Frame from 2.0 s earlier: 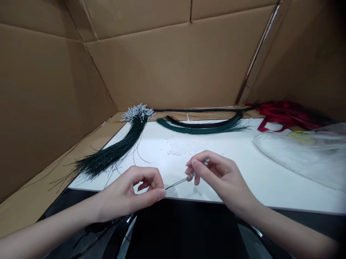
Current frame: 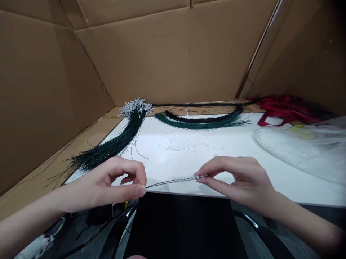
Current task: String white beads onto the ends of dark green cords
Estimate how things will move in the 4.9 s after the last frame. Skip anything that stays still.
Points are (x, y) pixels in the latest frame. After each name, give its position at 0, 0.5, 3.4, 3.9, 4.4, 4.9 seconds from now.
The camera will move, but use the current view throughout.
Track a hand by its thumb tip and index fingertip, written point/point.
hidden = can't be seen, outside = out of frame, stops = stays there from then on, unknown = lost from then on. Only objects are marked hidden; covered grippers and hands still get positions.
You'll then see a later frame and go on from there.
dark green cord with white beads: (181, 180) (183, 185) (100, 120) stops
right hand: (201, 177)/(201, 178) (198, 186)/(197, 185) (96, 117)/(95, 114) (121, 107)/(121, 104) (192, 105)/(192, 102) (193, 103)/(193, 101)

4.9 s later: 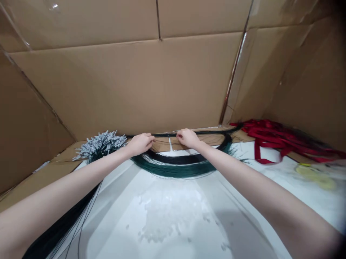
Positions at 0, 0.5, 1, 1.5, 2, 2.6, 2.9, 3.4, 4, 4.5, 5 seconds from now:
dark green cord: hidden hidden hidden hidden hidden (162, 136) (174, 130) (187, 123) (203, 133) hidden hidden
left hand: (155, 146)/(155, 142) (161, 142)/(161, 139) (155, 135)/(155, 134) (156, 135)/(155, 133) unknown
right hand: (176, 139)/(176, 135) (166, 143)/(166, 139) (168, 138)/(168, 136) (166, 135)/(166, 131) (162, 136)/(162, 132) (167, 139)/(168, 137) (200, 130)/(201, 129) (235, 117)/(236, 115) (241, 103)/(240, 103) unknown

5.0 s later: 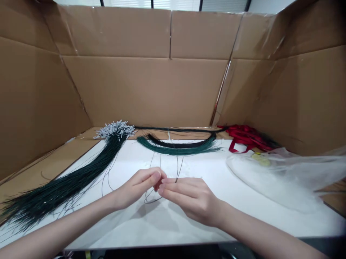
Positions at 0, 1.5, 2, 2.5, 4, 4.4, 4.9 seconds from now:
dark green cord: (154, 201) (160, 182) (182, 192) (186, 205) (182, 206) (184, 203) (183, 202)
left hand: (163, 173)/(164, 187) (164, 128)/(165, 140) (182, 149)/(181, 159) (195, 170)/(187, 177) (161, 170)/(159, 171) (159, 172)/(158, 174) (158, 173)/(158, 176)
right hand: (172, 195)/(158, 195) (170, 143)/(165, 151) (190, 140)/(186, 142) (189, 156)/(187, 163) (179, 169)/(177, 179) (184, 168)/(184, 178) (184, 167)/(186, 178)

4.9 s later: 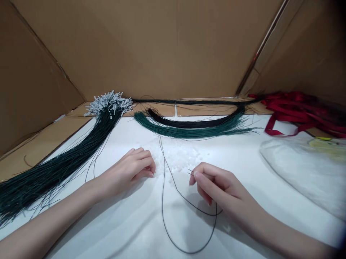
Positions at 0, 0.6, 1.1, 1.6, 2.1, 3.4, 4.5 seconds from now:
small white bead: (154, 175) (180, 189) (179, 190) (178, 190) (178, 190) (181, 193) (179, 197)
left hand: (152, 169)/(152, 175) (179, 190)/(182, 192) (182, 193)/(181, 194) (181, 192)/(179, 194) (180, 193)/(180, 194) (179, 191)/(183, 192) (178, 201)/(183, 187)
right hand: (194, 172)/(196, 189) (186, 188)/(185, 202) (186, 191)/(183, 201) (185, 192)/(182, 200) (188, 192)/(183, 199) (189, 190)/(186, 203) (189, 195)/(186, 208)

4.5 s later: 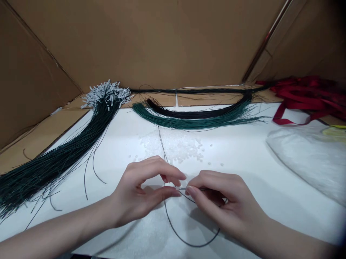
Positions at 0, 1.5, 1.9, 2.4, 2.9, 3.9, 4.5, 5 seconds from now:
small white bead: (180, 189) (179, 190) (180, 191) (180, 191) (180, 190) (195, 189) hidden hidden
left hand: (178, 194)/(184, 180) (178, 193)/(189, 182) (180, 194)/(190, 183) (180, 194)/(189, 182) (180, 194)/(190, 182) (173, 194)/(189, 183) (158, 166)/(159, 168) (160, 167)/(162, 171)
right hand: (191, 188)/(187, 201) (193, 190)/(190, 204) (192, 189)/(188, 201) (193, 191)/(188, 203) (191, 188)/(186, 197) (197, 191)/(190, 196) (193, 188)/(187, 196) (191, 189)/(187, 196)

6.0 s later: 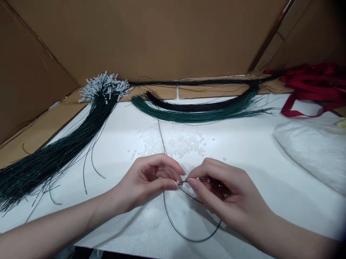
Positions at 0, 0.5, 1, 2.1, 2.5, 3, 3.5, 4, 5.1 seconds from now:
small white bead: (179, 184) (180, 185) (180, 183) (182, 182) (183, 183) (184, 184) (183, 183) (182, 182) (188, 181)
left hand: (181, 185)/(184, 176) (181, 187)/(183, 179) (182, 186)/(182, 172) (184, 187)/(183, 169) (185, 188)/(184, 170) (184, 188)/(184, 173) (183, 186)/(184, 171) (179, 186)/(184, 176) (180, 182)/(186, 171)

